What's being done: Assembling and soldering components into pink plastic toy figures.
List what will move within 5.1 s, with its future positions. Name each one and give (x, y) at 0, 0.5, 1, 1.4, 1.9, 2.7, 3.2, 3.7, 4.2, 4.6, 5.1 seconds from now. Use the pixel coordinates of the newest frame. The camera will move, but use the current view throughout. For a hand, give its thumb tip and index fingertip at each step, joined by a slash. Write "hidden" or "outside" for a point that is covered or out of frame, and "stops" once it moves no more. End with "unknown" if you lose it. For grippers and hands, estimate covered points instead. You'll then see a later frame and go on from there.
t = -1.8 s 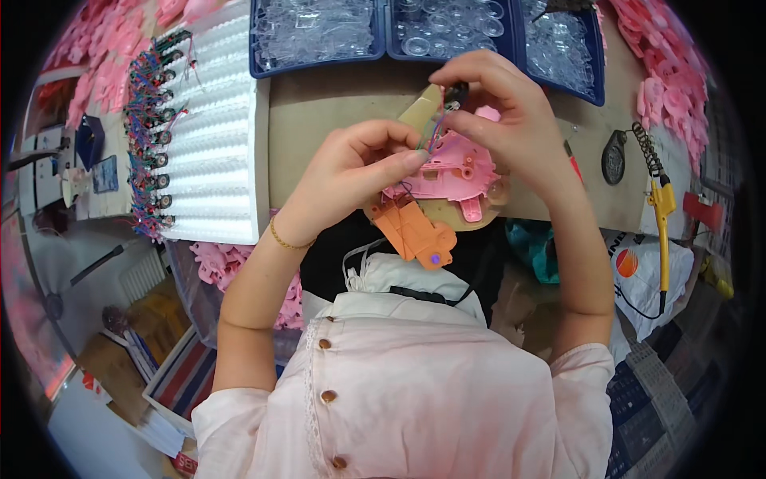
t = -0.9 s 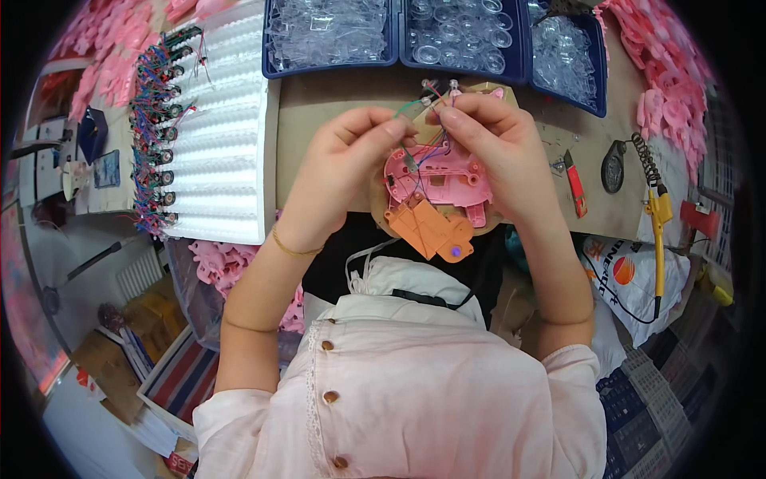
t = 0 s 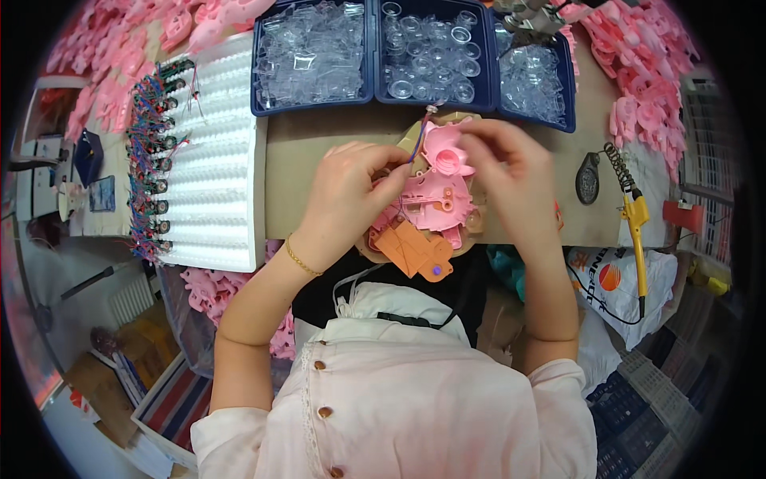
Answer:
orange plastic gearbox: (414, 249) (414, 249) (414, 249) (414, 249) (414, 249) (414, 246) (423, 213) (419, 211) (417, 209) (422, 203) (434, 203)
small round speaker with colored wires: (408, 158) (408, 153) (379, 156) (399, 152) (426, 158) (356, 154) stops
left hand: (406, 171)/(405, 162) (417, 162)/(420, 155) (400, 171)/(400, 149) (408, 179)/(408, 162) (417, 175)/(414, 161) (365, 183)/(364, 131) (249, 317)/(258, 320) (361, 240)/(381, 212) (362, 245)/(379, 215) (366, 239)/(381, 208) (417, 226)/(430, 189)
right hand: (460, 142)/(457, 124) (449, 191)/(448, 176) (479, 210)/(471, 198) (444, 200)/(444, 193) (424, 204)/(422, 192) (435, 261)/(445, 220) (445, 235)/(431, 186) (454, 227)/(423, 183) (453, 230)/(424, 181) (458, 230)/(459, 177) (458, 225)/(463, 188)

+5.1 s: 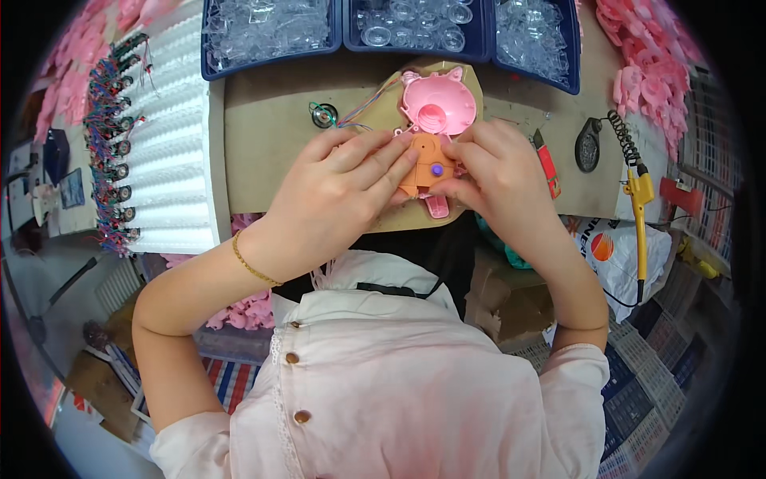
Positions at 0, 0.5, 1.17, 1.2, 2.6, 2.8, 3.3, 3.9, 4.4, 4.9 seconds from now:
small round speaker with colored wires: (324, 115) (324, 115) (324, 115) (324, 115) (449, 111) (433, 118) stops
left hand: (396, 194)/(410, 151) (392, 191)/(408, 152) (389, 190)/(410, 152) (391, 191)/(412, 153) (362, 144)/(372, 131) (377, 149)/(383, 132) (375, 160)/(384, 145) (374, 157)/(384, 142) (375, 150)/(376, 135) (369, 200)/(386, 177)
right hand: (444, 191)/(449, 149) (426, 174)/(444, 177) (437, 185)/(443, 146) (439, 184)/(444, 147) (459, 131)/(445, 103) (448, 135)/(437, 111) (441, 110)/(446, 99) (440, 116)/(446, 103) (426, 225)/(422, 202) (461, 209)/(462, 171)

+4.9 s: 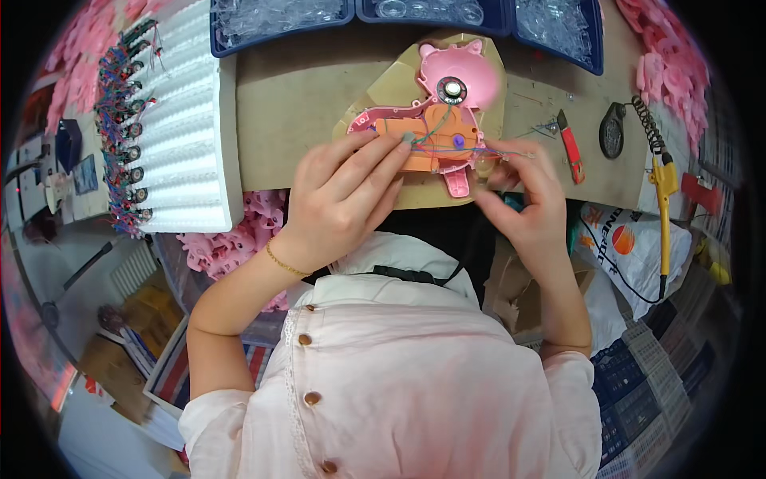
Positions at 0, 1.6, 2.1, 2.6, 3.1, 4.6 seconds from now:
left hand: (386, 177)/(404, 152) (436, 182)/(445, 162) (407, 174)/(417, 158) (403, 187)/(432, 162) (406, 195)/(429, 169) (427, 199)/(440, 181)
right hand: (484, 189)/(485, 149) (488, 177)/(489, 171) (496, 168)/(506, 166) (489, 200)/(485, 202) (487, 151)/(484, 136) (456, 104)/(466, 93)

